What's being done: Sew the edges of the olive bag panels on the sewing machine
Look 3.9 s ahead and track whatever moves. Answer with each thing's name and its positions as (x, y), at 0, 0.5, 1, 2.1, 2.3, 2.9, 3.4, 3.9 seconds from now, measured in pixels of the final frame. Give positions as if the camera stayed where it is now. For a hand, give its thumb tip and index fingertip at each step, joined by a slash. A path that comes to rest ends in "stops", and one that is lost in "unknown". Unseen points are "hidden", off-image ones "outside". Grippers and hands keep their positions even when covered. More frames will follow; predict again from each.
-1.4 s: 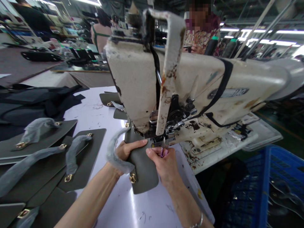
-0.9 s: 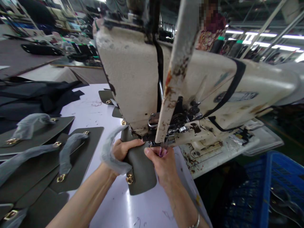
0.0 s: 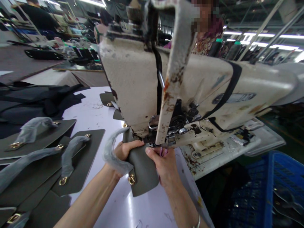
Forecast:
olive bag panel with wrapped handle: (140, 162) (140, 163) (140, 160) (140, 157) (138, 154) (139, 154) (138, 148) (137, 146)
pink thread snips: (162, 151) (164, 163) (173, 145) (174, 142) (173, 142) (171, 152) (169, 158) (168, 154)
left hand: (145, 142)/(144, 141) (144, 146)/(144, 146) (147, 148)/(142, 144) (149, 148)/(144, 146) (149, 147)/(143, 144) (146, 140)/(140, 130) (142, 134)/(139, 129) (139, 127)/(136, 124)
right hand: (146, 149)/(145, 154) (149, 160)/(149, 149) (157, 155)/(152, 148) (159, 151)/(156, 146) (157, 151)/(155, 146) (154, 152)/(152, 145) (152, 155)/(152, 146) (152, 152)/(160, 155)

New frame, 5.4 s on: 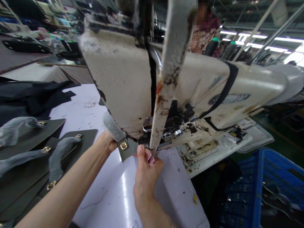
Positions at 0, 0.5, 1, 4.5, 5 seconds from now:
olive bag panel with wrapped handle: (123, 141) (121, 140) (109, 155) (100, 156) (98, 164)
right hand: (141, 145)/(135, 159) (139, 146)/(137, 161) (142, 148)/(145, 162) (141, 146)/(134, 159) (141, 144)/(133, 153)

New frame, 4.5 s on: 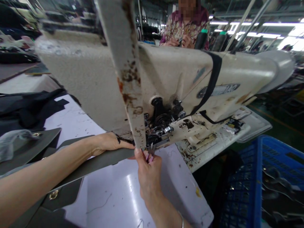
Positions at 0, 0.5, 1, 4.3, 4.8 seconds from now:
olive bag panel with wrapped handle: (97, 161) (96, 168) (113, 187) (95, 161) (111, 136)
olive bag panel with wrapped handle: (67, 184) (67, 184) (67, 184) (67, 184) outside

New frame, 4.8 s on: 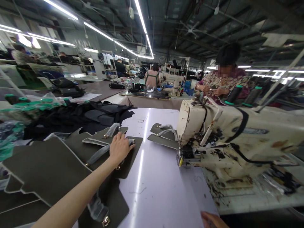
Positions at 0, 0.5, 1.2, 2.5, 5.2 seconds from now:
olive bag panel with wrapped handle: (126, 155) (136, 156) (161, 177) (162, 144) (143, 161)
pink thread snips: hidden (178, 192) (186, 169) (190, 165) (190, 165)

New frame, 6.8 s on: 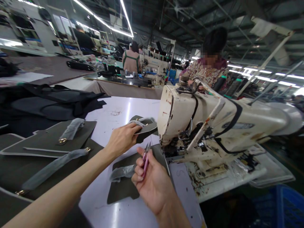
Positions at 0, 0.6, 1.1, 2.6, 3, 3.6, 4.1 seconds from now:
olive bag panel with wrapped handle: (142, 130) (138, 127) (137, 118) (142, 120) stops
olive bag panel with wrapped handle: (131, 174) (131, 174) (131, 174) (141, 172) stops
pink thread snips: (145, 158) (143, 153) (143, 154) (181, 171) (183, 170) (182, 169) (178, 176)
left hand: (139, 133)/(142, 131) (132, 131)/(137, 127) (138, 119)/(141, 119) (157, 176)/(156, 188) (158, 176)/(157, 190) (160, 179)/(158, 187) (162, 192)/(159, 220)
right hand: (149, 149)/(140, 150) (147, 147)/(141, 144) (147, 147)/(141, 146) (168, 173)/(165, 168) (168, 170)/(166, 168) (166, 170)/(167, 165) (165, 172)/(162, 182)

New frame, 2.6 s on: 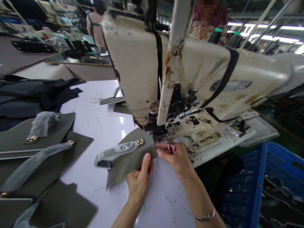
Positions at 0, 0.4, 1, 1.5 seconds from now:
left hand: (148, 156)/(149, 166) (149, 155)/(149, 167) (151, 158)/(151, 165) (152, 170)/(153, 191)
right hand: (156, 152)/(153, 147) (156, 150)/(153, 148) (154, 150)/(156, 144) (154, 151)/(152, 160)

